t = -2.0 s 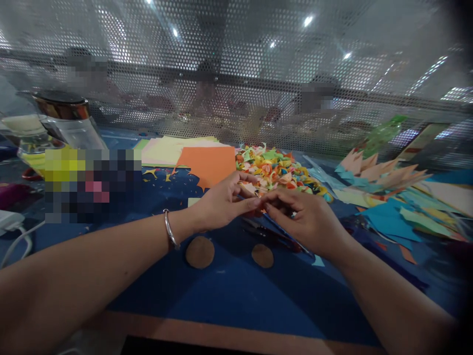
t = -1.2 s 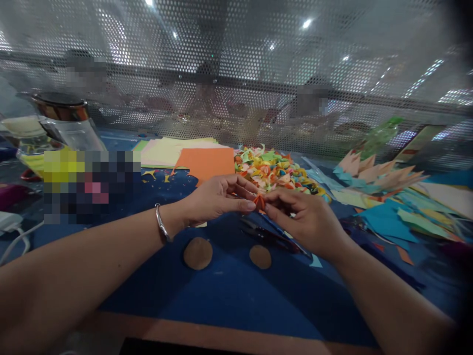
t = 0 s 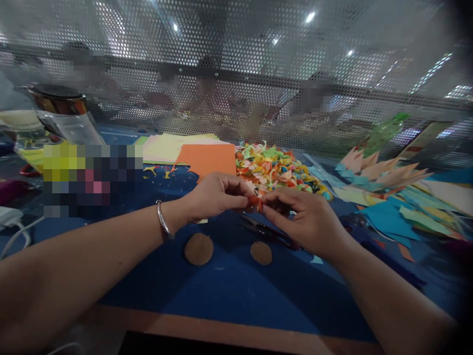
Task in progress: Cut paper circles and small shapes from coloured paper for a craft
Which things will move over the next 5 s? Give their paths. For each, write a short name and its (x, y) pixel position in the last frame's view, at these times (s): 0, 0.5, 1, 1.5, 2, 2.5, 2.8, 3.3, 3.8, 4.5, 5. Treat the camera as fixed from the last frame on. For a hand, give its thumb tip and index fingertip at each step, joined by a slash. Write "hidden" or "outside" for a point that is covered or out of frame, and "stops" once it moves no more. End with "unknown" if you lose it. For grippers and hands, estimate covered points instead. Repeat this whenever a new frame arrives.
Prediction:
small folded orange paper flower: (256, 202) (254, 204) (251, 212) (247, 229) (259, 208) (260, 207) (260, 206) (265, 199) (266, 200) (266, 203) (261, 204)
left hand: (280, 207)/(279, 205) (276, 205)/(275, 197) (275, 207)/(278, 194) (271, 223)/(279, 209) (278, 210)/(279, 193) (285, 206)/(282, 196) (285, 204)/(280, 196) (272, 191)/(279, 195) (276, 198)/(282, 201) (286, 208)/(283, 202) (275, 207)/(280, 207)
right hand: (289, 210)/(286, 215) (286, 211)/(283, 216) (283, 215)/(278, 220) (281, 229)/(268, 223) (288, 216)/(284, 210) (288, 215)/(285, 209) (289, 214)/(287, 212) (291, 205)/(290, 202) (293, 205)/(291, 205) (291, 207)/(291, 204) (289, 210)/(287, 209)

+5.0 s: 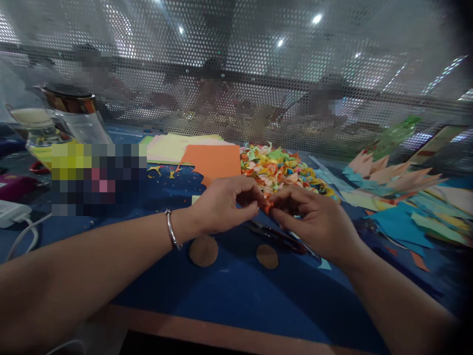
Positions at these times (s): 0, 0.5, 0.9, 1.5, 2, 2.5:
small folded orange paper flower: (267, 205) (266, 207) (263, 209) (263, 212) (262, 211) (260, 216)
left hand: (282, 209)/(287, 208) (286, 214)/(283, 209) (280, 213)/(281, 213) (276, 215)/(279, 215) (276, 215)/(280, 215) (271, 217)/(275, 219)
right hand: (296, 212)/(294, 211) (296, 215)/(293, 218) (293, 211)/(289, 215) (292, 215)/(288, 222) (293, 214)/(288, 221) (292, 217)/(286, 226)

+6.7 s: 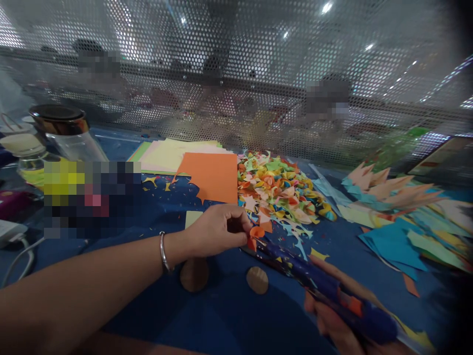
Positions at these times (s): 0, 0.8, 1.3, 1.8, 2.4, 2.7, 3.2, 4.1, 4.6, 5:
small folded orange paper flower: (256, 236) (251, 226) (241, 206) (237, 201) (238, 202) (238, 202) (242, 211) (249, 215) (251, 215) (251, 218)
left hand: (271, 242)/(272, 239) (274, 232)/(270, 226) (263, 210)/(260, 203) (257, 203)/(256, 200) (257, 203)/(256, 200) (258, 204)/(256, 201) (262, 215)/(262, 209) (268, 221)/(267, 217) (269, 222)/(267, 216) (273, 224)/(267, 219)

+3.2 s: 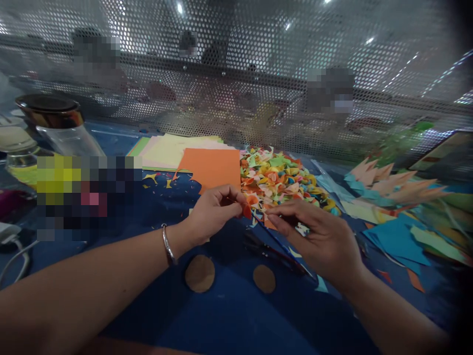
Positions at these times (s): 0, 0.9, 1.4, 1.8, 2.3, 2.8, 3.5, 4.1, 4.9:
small folded orange paper flower: (247, 209) (254, 213) (256, 213) (257, 216) (256, 223) (257, 224) (258, 222) (255, 207) (260, 211)
left hand: (268, 213)/(268, 207) (275, 220)/(273, 215) (276, 221)/(273, 214) (279, 222)/(273, 217) (278, 226)/(275, 223) (280, 226)/(274, 221) (283, 229)/(274, 222) (281, 217)/(269, 212) (277, 217)/(273, 219)
right hand: (297, 220)/(294, 220) (292, 223)/(287, 224) (291, 222)/(287, 219) (291, 221)/(289, 222) (295, 224)/(290, 223) (296, 225)/(291, 223) (296, 225)/(291, 224) (293, 223)/(291, 208) (290, 220)/(289, 225)

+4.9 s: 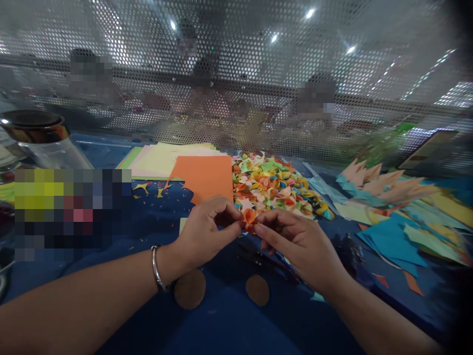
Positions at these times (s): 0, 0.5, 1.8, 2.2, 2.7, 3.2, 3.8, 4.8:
small folded orange paper flower: (249, 219) (249, 222) (247, 218) (261, 208) hidden hidden hidden hidden
left hand: (267, 225)/(263, 227) (265, 228)/(263, 230) (270, 225)/(262, 223) (263, 218)/(253, 223) (263, 218)/(252, 223) (264, 235)/(261, 238) (246, 222)/(252, 218) (205, 185)/(211, 171)
right hand: (279, 228)/(279, 233) (280, 229)/(279, 234) (279, 225)/(280, 231) (290, 216)/(290, 218) (304, 200)/(311, 211) (288, 238)/(297, 243) (295, 242)/(301, 245) (274, 248)/(276, 251)

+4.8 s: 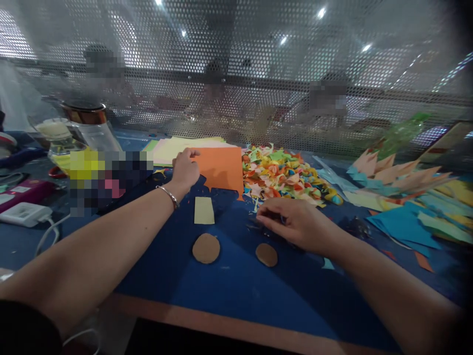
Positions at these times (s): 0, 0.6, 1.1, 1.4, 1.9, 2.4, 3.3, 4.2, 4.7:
large orange paper sheet: (220, 169) (222, 167) (226, 152) (230, 137) (253, 145) (257, 141) (237, 152) (231, 146) (232, 146)
left hand: (219, 171)/(224, 159) (227, 165)/(232, 147) unknown
right hand: (283, 220)/(285, 224) (287, 218)/(288, 223) (284, 219)/(284, 222) (282, 218)/(282, 222) (311, 175)/(317, 192) (312, 177)/(317, 190) (286, 199)/(293, 214) (283, 197)/(284, 202) (283, 199)/(283, 205)

